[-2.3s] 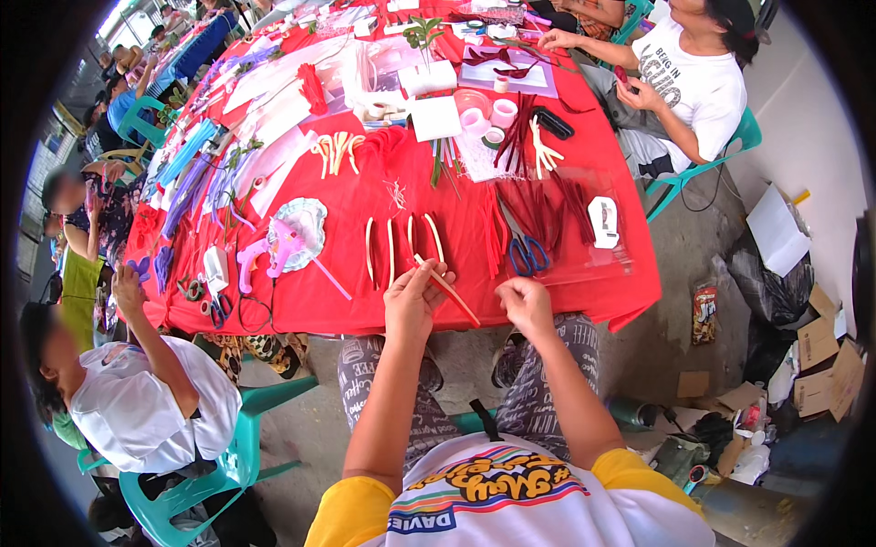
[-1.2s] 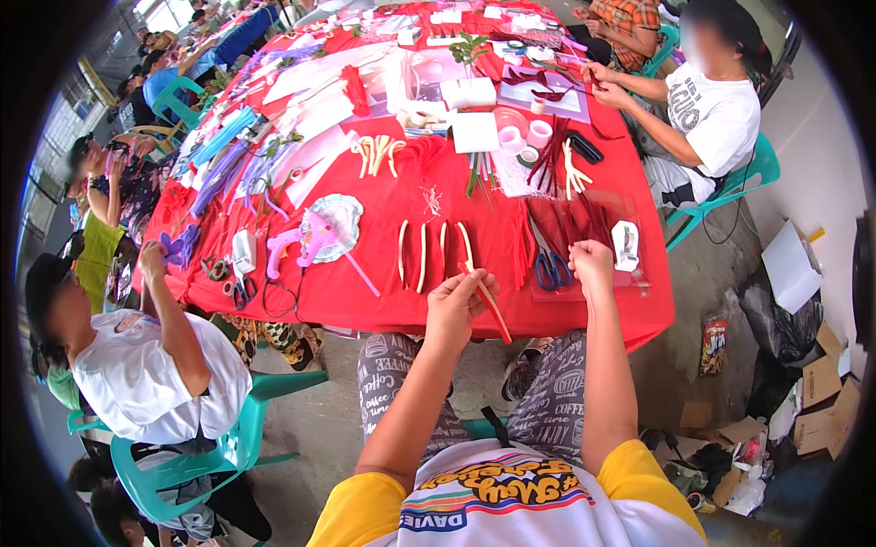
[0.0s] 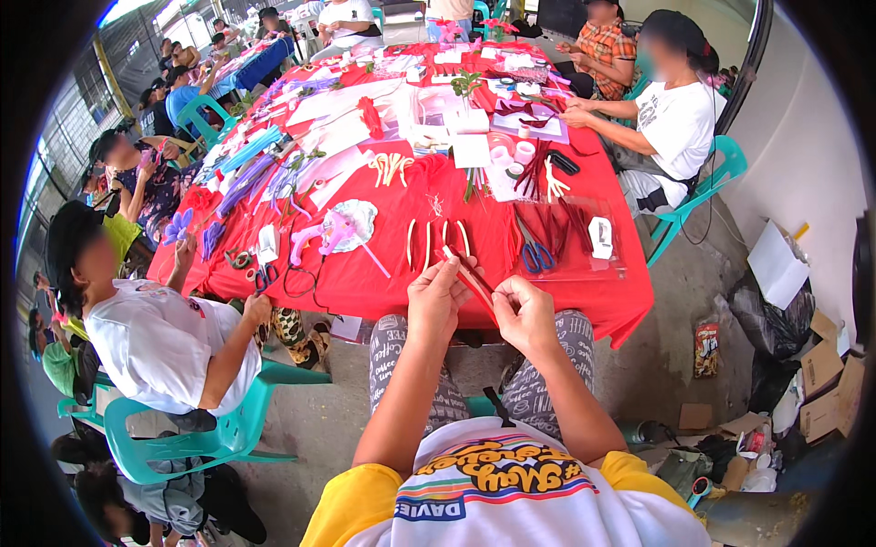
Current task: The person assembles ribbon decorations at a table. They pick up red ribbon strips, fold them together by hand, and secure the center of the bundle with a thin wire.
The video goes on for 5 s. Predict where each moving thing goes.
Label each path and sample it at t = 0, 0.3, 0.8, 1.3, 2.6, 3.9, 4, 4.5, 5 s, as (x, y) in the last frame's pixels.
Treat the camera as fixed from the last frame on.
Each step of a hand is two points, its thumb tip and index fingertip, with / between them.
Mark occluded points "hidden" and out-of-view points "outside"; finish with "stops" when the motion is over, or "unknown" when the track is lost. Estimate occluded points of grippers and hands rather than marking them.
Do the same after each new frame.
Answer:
cream and red pipe cleaner strip: (468, 275) (467, 275) (458, 269) (464, 263) (466, 276) (498, 268) (498, 267) (490, 276) (483, 277)
left hand: (452, 260)/(463, 260) (451, 258)/(462, 258) (440, 243)/(450, 241) (443, 236)/(452, 234) (444, 242)/(452, 241) (495, 255)/(500, 252) (496, 260)/(502, 256) (486, 261)/(494, 259) (481, 260)/(487, 259)
right hand: (497, 294)/(499, 299) (492, 296)/(496, 298) (491, 300)/(489, 303) (492, 298)/(491, 303) (499, 312)/(499, 316) (503, 303)/(499, 315) (505, 302)/(501, 311) (497, 301)/(496, 308) (491, 302)/(487, 310)

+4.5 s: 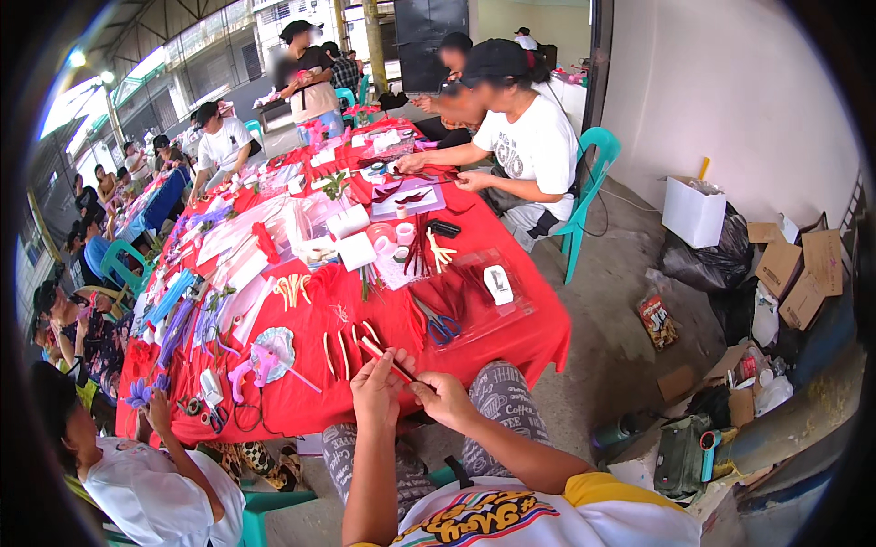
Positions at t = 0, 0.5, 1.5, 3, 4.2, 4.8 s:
cream and red pipe cleaner strip: (396, 366) (391, 369) (391, 365) (377, 366) stops
left hand: (385, 356)/(393, 351) (381, 356)/(387, 353) (383, 355)/(390, 353) (364, 354)/(371, 348) stops
right hand: (412, 385)/(414, 391) (407, 387)/(407, 395) (410, 388)/(407, 394) (405, 394)/(408, 401) (405, 395)/(408, 402) (401, 400)/(407, 410)

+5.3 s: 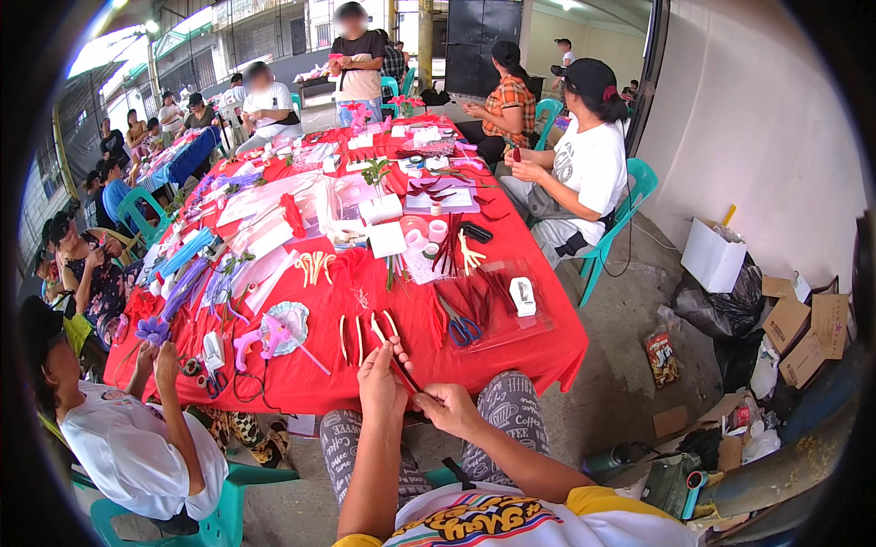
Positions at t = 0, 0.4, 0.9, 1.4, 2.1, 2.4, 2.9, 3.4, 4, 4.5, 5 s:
cream and red pipe cleaner strip: (397, 360) (396, 359) (398, 358) (397, 359) (400, 359) (399, 359) (421, 372) (434, 379) (430, 355) (415, 341) (412, 336)
left hand: (386, 342)/(395, 339) (386, 343)/(395, 338) (387, 343)/(396, 338) (387, 343)/(396, 340) (388, 342)/(398, 339) (388, 342)/(398, 338) (419, 356)/(428, 360) (436, 363)/(445, 367) (430, 374)/(439, 372) (425, 374)/(432, 374) (429, 369)/(422, 355)
right hand: (416, 397)/(421, 406) (415, 394)/(417, 406) (417, 392)/(424, 405) (417, 392)/(424, 406) (416, 392)/(423, 406) (415, 393)/(422, 407) (431, 351)/(429, 350) (430, 346)/(428, 347) (433, 331)/(431, 330) (412, 313)/(410, 311) (407, 313)/(403, 309)

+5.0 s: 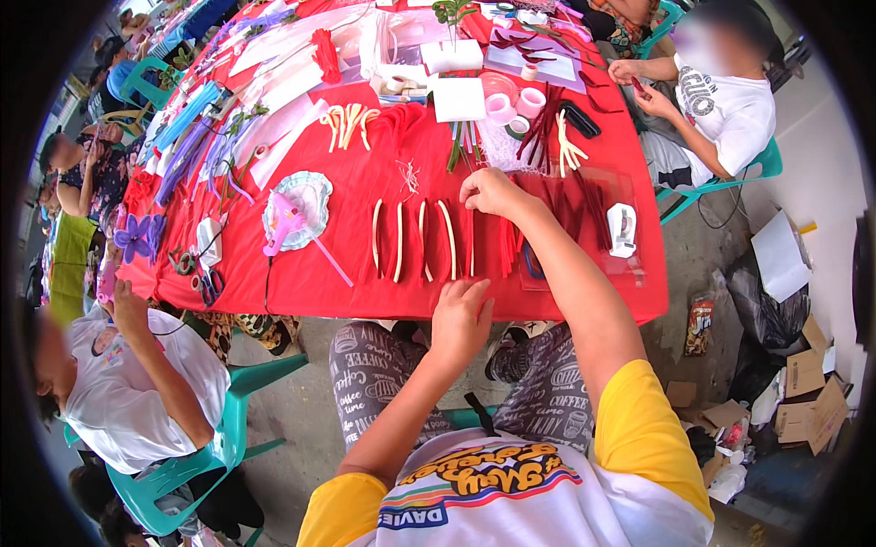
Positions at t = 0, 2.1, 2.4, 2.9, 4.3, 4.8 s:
cream and red pipe cleaner strip: (400, 242) (400, 242) (401, 237) (385, 231) stops
left hand: (487, 301)/(483, 279) (362, 234)/(357, 235) (393, 239)/(385, 240) (386, 235)/(380, 238) (454, 242)/(451, 239) (475, 251)/(473, 241)
right hand: (469, 204)/(465, 197) (519, 280)/(517, 275) (522, 278)/(519, 273) stops

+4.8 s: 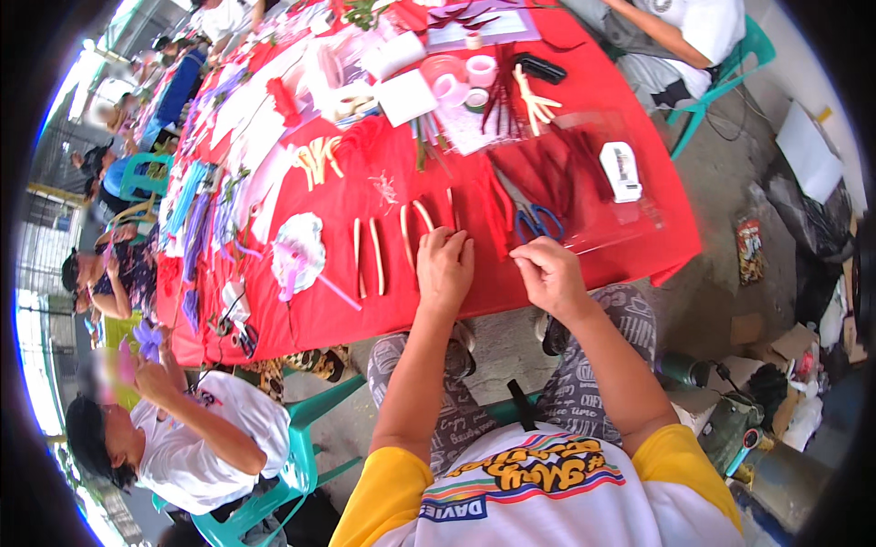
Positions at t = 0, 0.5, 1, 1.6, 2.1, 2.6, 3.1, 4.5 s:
bright red pipe cleaner bundle: (495, 212) (495, 212) (488, 192) (500, 186) (514, 169) (536, 147) (514, 46) hidden
dark red pipe cleaner bundle: (550, 175) (550, 175) (558, 165) (555, 171) (529, 170) (532, 149) (516, 48) hidden
left hand: (469, 242)/(464, 233) (499, 223)/(479, 210) (479, 213)/(468, 212) (495, 202)/(479, 199) (508, 184)/(510, 188) (541, 163)/(529, 158) (498, 240)/(500, 225) (442, 278)/(446, 266)
right hand: (522, 260)/(519, 255) (572, 204)/(585, 198) (559, 189)/(563, 184) (553, 191)/(548, 185) (527, 196)/(527, 192) (531, 179)/(535, 180) (525, 67)/(533, 64) (582, 160)/(592, 155)

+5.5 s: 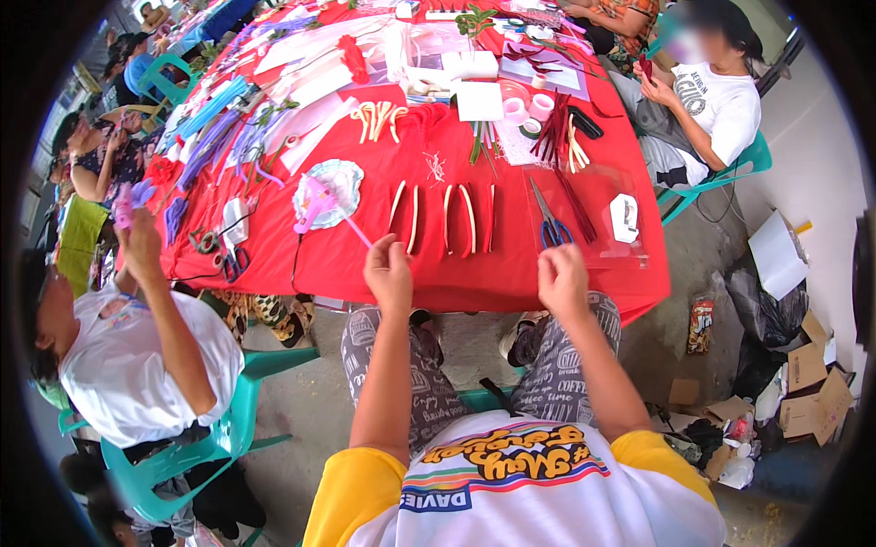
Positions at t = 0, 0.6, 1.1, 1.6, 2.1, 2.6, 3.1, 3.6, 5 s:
left hand: (400, 244)/(401, 238) (488, 341)/(486, 302) (483, 279)/(477, 258) (522, 345)/(510, 300) (452, 282)/(447, 270) (391, 218)/(376, 219) (386, 216)/(385, 213) (393, 209)/(387, 207) (469, 301)/(469, 297)
right hand: (545, 259)/(549, 259) (483, 348)/(479, 312) (700, 416)/(638, 353) (593, 333)/(510, 312) (494, 350)/(494, 327) (500, 364)/(498, 354) (500, 359)/(499, 347) (493, 357)/(493, 344) (542, 254)/(540, 260)

